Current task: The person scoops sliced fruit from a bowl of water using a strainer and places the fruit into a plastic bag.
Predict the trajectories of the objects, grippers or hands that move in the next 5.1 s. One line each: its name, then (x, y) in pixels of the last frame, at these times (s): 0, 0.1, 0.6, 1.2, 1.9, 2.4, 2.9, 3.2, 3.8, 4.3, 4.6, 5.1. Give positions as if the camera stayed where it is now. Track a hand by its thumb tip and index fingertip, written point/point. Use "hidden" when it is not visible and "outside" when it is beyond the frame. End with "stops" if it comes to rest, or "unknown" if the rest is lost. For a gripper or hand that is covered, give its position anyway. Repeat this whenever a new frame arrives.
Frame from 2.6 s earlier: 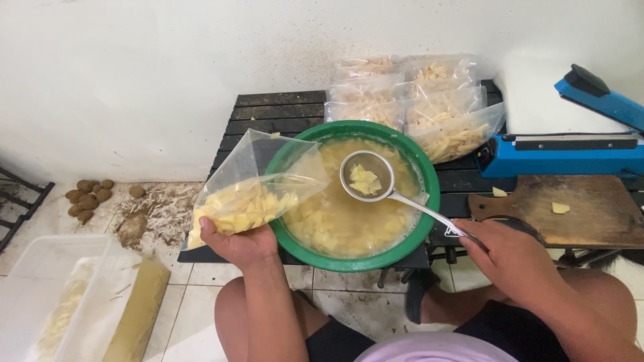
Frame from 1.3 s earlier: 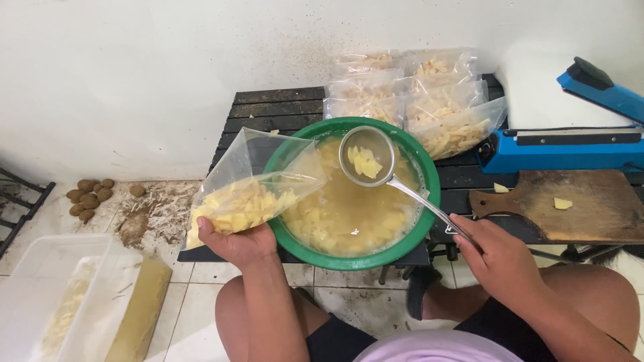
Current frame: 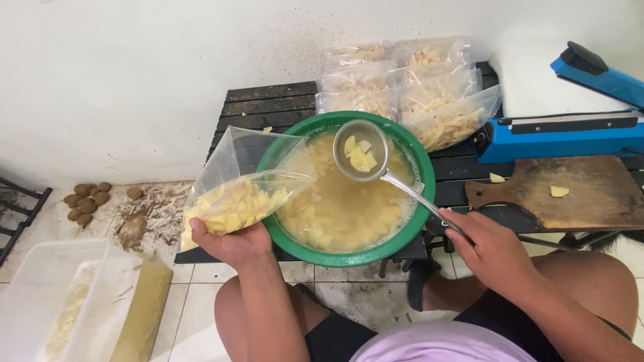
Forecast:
metal mesh strainer with long handle: (379, 170) (378, 173) (380, 171) (379, 173) (379, 175) (385, 184) (388, 194) (377, 175) (380, 171) (378, 177) (379, 177) (383, 171)
right hand: (450, 236)/(442, 211) (451, 236)/(441, 210) (448, 239)/(441, 212) (451, 237)/(441, 211) (452, 236)/(439, 209) (466, 230)/(449, 208) (486, 236)/(464, 214) (467, 232)/(454, 207) (453, 236)/(446, 211) (454, 240)/(445, 214) (455, 240)/(446, 214) (460, 238)/(454, 210)

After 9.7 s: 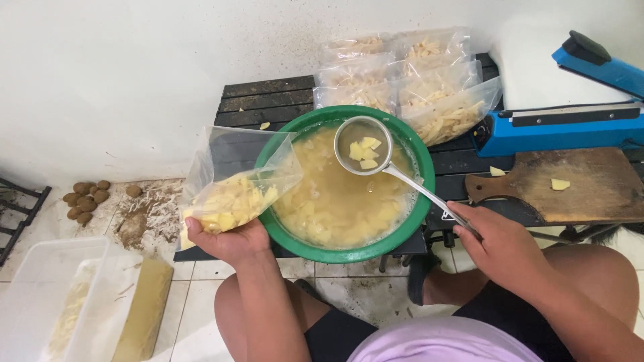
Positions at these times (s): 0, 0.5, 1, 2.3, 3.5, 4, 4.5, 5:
metal mesh strainer with long handle: (382, 164) (380, 170) (379, 168) (374, 185) (374, 189) (373, 196) (373, 201) (370, 206)
right hand: (458, 231)/(449, 204) (458, 234)/(452, 204) (460, 233)/(447, 207) (461, 237)/(447, 209) (466, 236)/(452, 209) (470, 238)/(455, 213) (470, 242)/(457, 217) (468, 243)/(455, 222)

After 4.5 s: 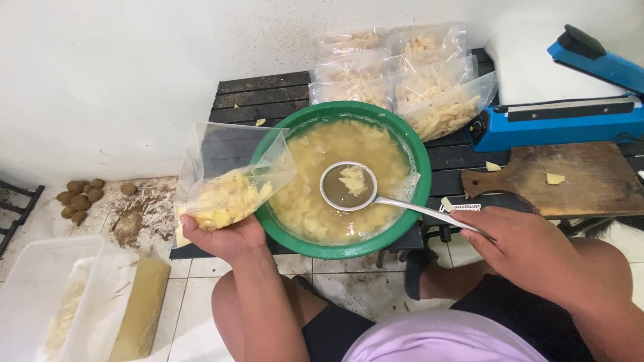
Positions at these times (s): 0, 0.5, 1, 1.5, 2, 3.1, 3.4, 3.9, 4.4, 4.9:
metal mesh strainer with long handle: (370, 196) (367, 201) (361, 203) (352, 211) (354, 199) (362, 189) (369, 171) (370, 169) (374, 164) (370, 169)
right hand: (467, 236)/(454, 211) (465, 237)/(452, 216) (460, 239)/(448, 219) (455, 244)/(440, 226) (460, 240)/(443, 217) (458, 236)/(445, 212) (456, 231)/(447, 203) stops

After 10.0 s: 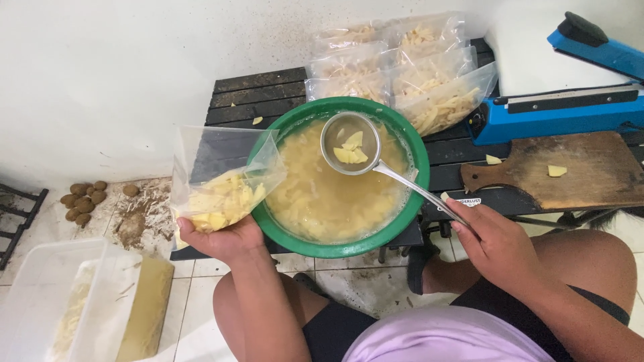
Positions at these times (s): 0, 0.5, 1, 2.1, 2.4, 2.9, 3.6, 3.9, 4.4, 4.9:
right hand: (457, 228)/(449, 201) (456, 229)/(444, 205) (456, 229)/(445, 203) (452, 225)/(446, 197) (448, 229)/(436, 202) (450, 228)/(440, 201) stops

